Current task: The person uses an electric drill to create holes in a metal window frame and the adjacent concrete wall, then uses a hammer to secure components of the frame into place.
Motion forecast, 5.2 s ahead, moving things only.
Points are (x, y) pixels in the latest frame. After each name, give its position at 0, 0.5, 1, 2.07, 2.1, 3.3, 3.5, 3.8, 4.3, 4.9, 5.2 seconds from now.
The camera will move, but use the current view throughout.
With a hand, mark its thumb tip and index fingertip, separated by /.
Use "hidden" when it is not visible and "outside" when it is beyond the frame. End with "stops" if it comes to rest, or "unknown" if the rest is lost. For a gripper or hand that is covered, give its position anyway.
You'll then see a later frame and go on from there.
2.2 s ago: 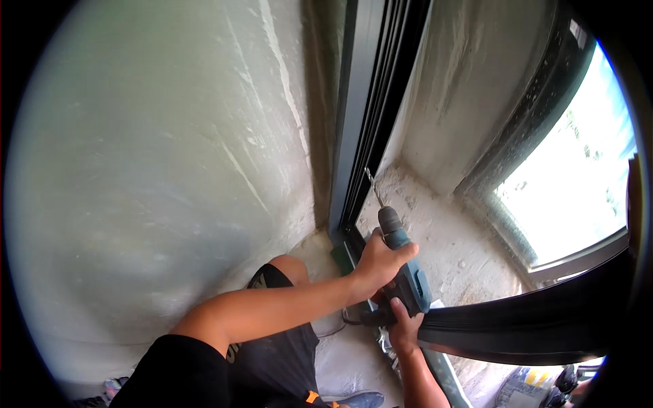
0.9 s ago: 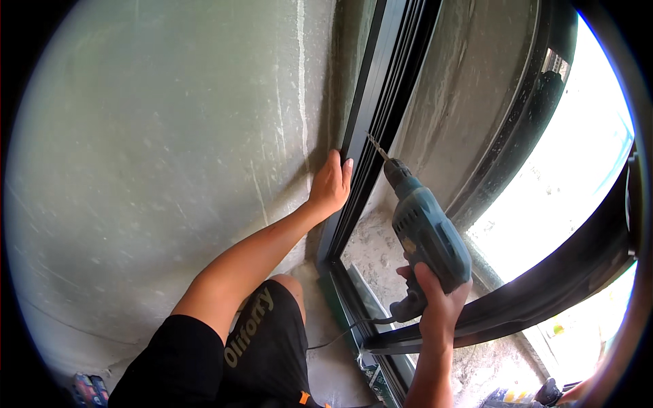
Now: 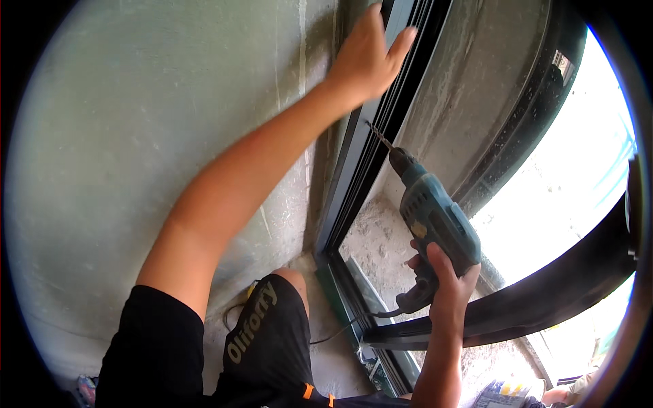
teal corded electric drill: (437, 222) (440, 220) (440, 223) (438, 221) (439, 221) (437, 217) (433, 212) (434, 214) (433, 210) stops
left hand: (411, 38)/(380, 11) (405, 4)/(383, 4) (405, 4)/(384, 7) (400, 7)/(380, 11) (401, 8)/(380, 11) (400, 5)/(379, 8) (399, 5)/(378, 6) (403, 4)/(381, 6) (399, 3)/outside outside (397, 0)/outside
right hand: (435, 246)/(438, 223) (438, 246)/(440, 224) (434, 251)/(438, 229) (436, 240)/(441, 222) (435, 240)/(441, 222) (421, 247)/(439, 216) (419, 239)/(437, 210) (422, 237)/(437, 210) (421, 235)/(437, 207) (423, 231)/(438, 203) (424, 231)/(436, 209)

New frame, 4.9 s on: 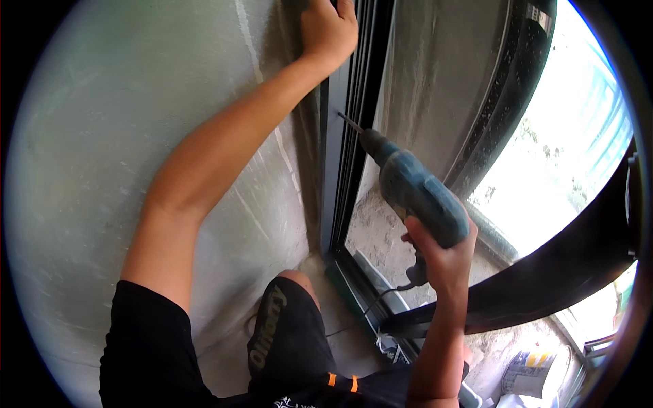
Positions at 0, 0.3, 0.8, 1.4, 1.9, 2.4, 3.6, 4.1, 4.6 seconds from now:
teal corded electric drill: (420, 198) (423, 198) (421, 198) (403, 184) (411, 185) (412, 183) hidden (584, 77) hidden
left hand: outside outside outside outside outside (394, 122)/(399, 141) unknown
right hand: (410, 223)/(424, 191) (412, 223)/(424, 198) (409, 222)/(425, 193) (398, 211)/(415, 185) (413, 201)/(415, 190) (414, 198)/(417, 185) unknown

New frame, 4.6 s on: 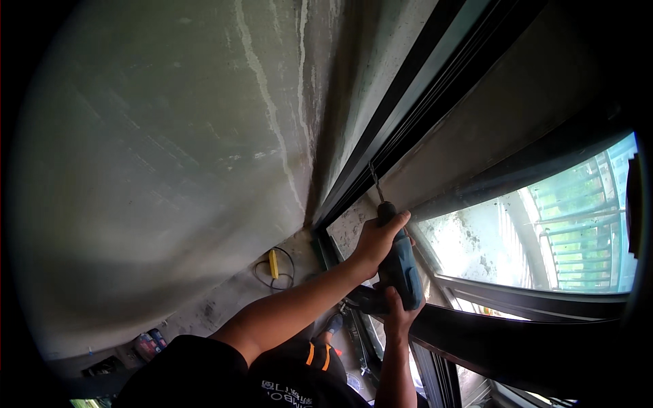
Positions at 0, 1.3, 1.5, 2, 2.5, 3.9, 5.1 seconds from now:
left hand: (405, 213)/(403, 230) (401, 249)/(384, 230) (427, 126)/(395, 66) (462, 40)/(439, 30) (462, 39)/(439, 28) (389, 180)/(360, 149) (413, 237)/(406, 239)
right hand: (388, 291)/(400, 270) (395, 286)/(412, 253) (395, 282)/(413, 251) (395, 284)/(409, 258) stops

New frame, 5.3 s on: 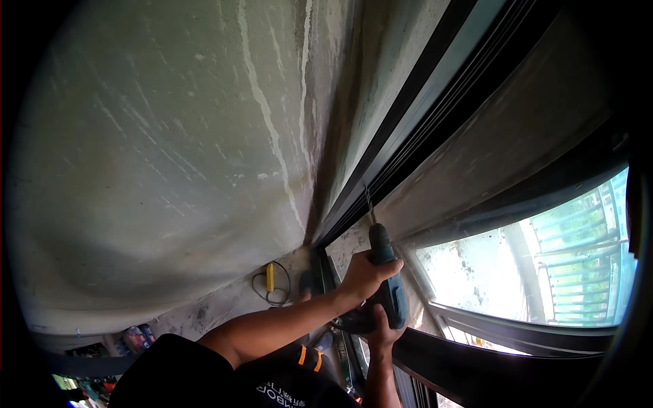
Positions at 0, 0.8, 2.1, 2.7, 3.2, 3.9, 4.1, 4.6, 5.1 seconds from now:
teal corded electric drill: (388, 287) (363, 318) (329, 345) (330, 360) (346, 367) (389, 299) (386, 290) (388, 287) (389, 285)
left hand: (400, 261)/(393, 267) (376, 321)/(368, 306) (352, 355)/(312, 345) (348, 372)/(332, 363) (333, 395)/(354, 332) (406, 276)/(397, 271) (402, 265)/(394, 267) stops
right hand: (376, 307)/(391, 283) (343, 345)/(356, 307) (304, 344)/(315, 338) (316, 366)/(315, 355) (328, 364)/(330, 363) (365, 321)/(368, 310) (363, 308)/(367, 303) (365, 306)/(370, 299) (365, 304)/(371, 296)

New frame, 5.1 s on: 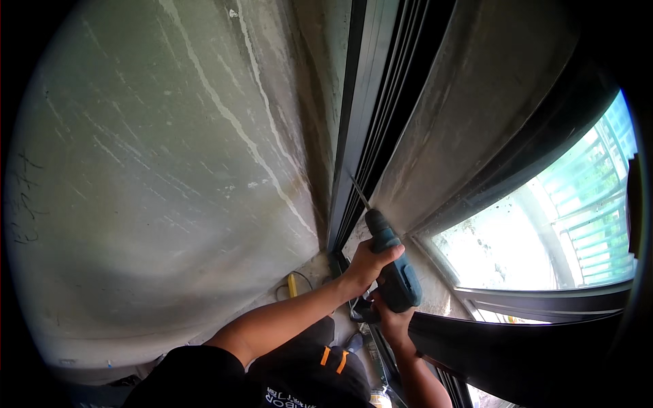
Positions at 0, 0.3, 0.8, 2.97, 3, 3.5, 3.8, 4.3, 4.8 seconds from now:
right hand: (375, 295)/(380, 286) (374, 297)/(379, 285) (371, 296)/(379, 281) (374, 298)/(389, 281) (374, 298)/(389, 281) (373, 297)/(389, 281) (373, 296)/(389, 281) (373, 296)/(390, 279) (371, 288)/(390, 269)

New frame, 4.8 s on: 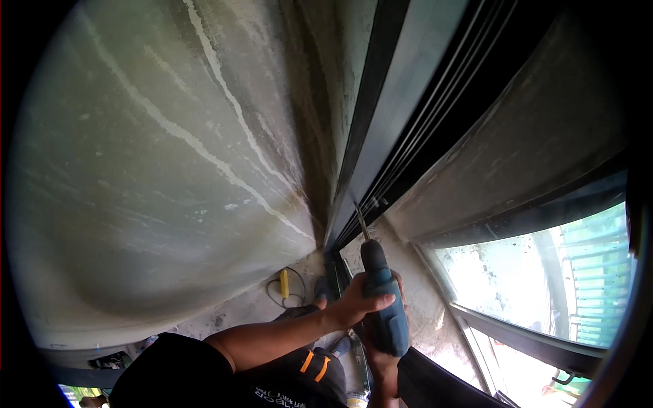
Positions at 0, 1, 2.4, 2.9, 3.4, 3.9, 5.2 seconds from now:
teal corded electric drill: (386, 309) (396, 340) hidden hidden hidden hidden hidden
left hand: (392, 295)/(399, 284) (406, 328)/(410, 320) unknown
right hand: (364, 324)/(388, 305) (368, 356)/(378, 343) unknown

